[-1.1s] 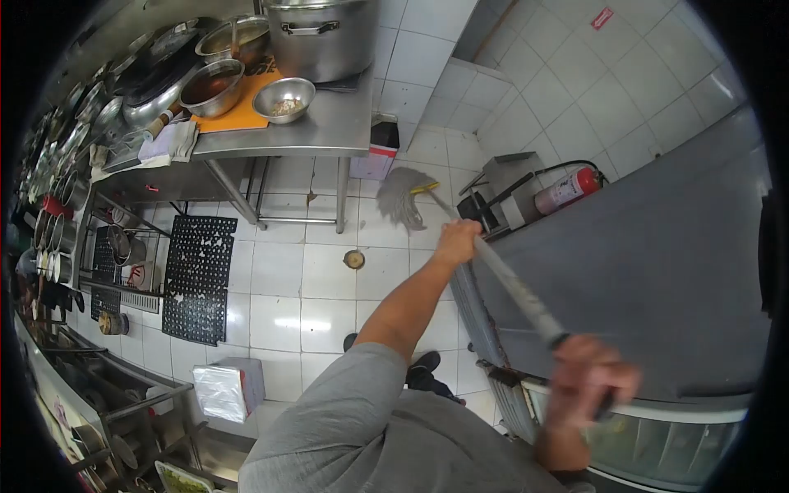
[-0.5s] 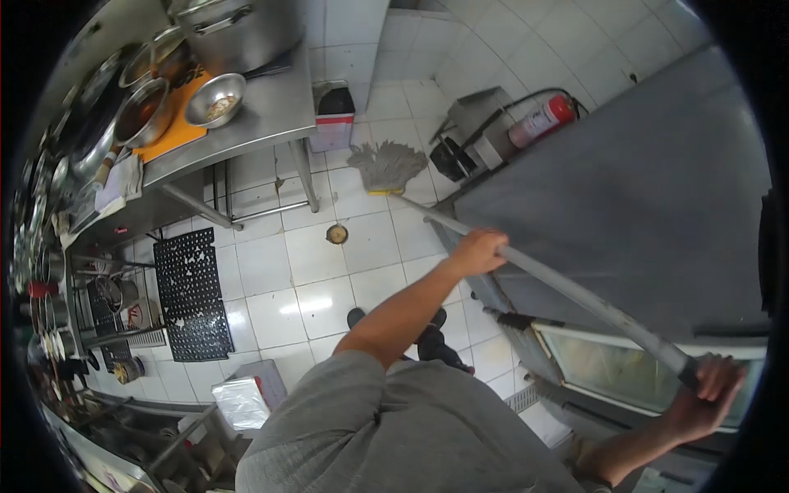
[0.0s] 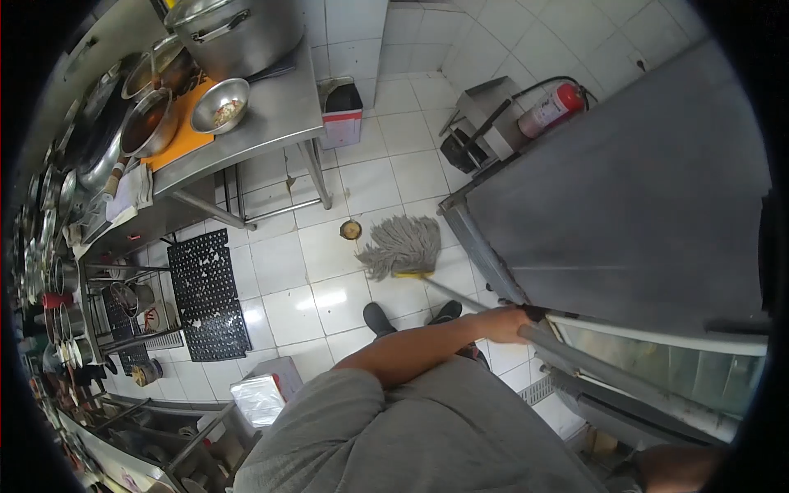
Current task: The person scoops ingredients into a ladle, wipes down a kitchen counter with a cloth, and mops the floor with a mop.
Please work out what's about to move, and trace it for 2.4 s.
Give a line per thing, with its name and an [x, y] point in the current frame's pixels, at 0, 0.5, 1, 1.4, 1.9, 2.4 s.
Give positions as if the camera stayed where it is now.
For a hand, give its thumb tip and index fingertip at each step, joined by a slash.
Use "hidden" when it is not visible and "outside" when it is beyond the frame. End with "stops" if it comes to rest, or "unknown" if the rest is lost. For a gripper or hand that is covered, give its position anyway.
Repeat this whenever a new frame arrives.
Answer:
gray string mop with long handle: [538, 336] [352, 342] [359, 309] [437, 175] [416, 42] outside
left hand: [524, 343]/[520, 333] [362, 330]/[350, 334] [387, 267]/[376, 279] [449, 166]/[435, 179] [430, 81]/[420, 89] [447, 29]/[441, 32]

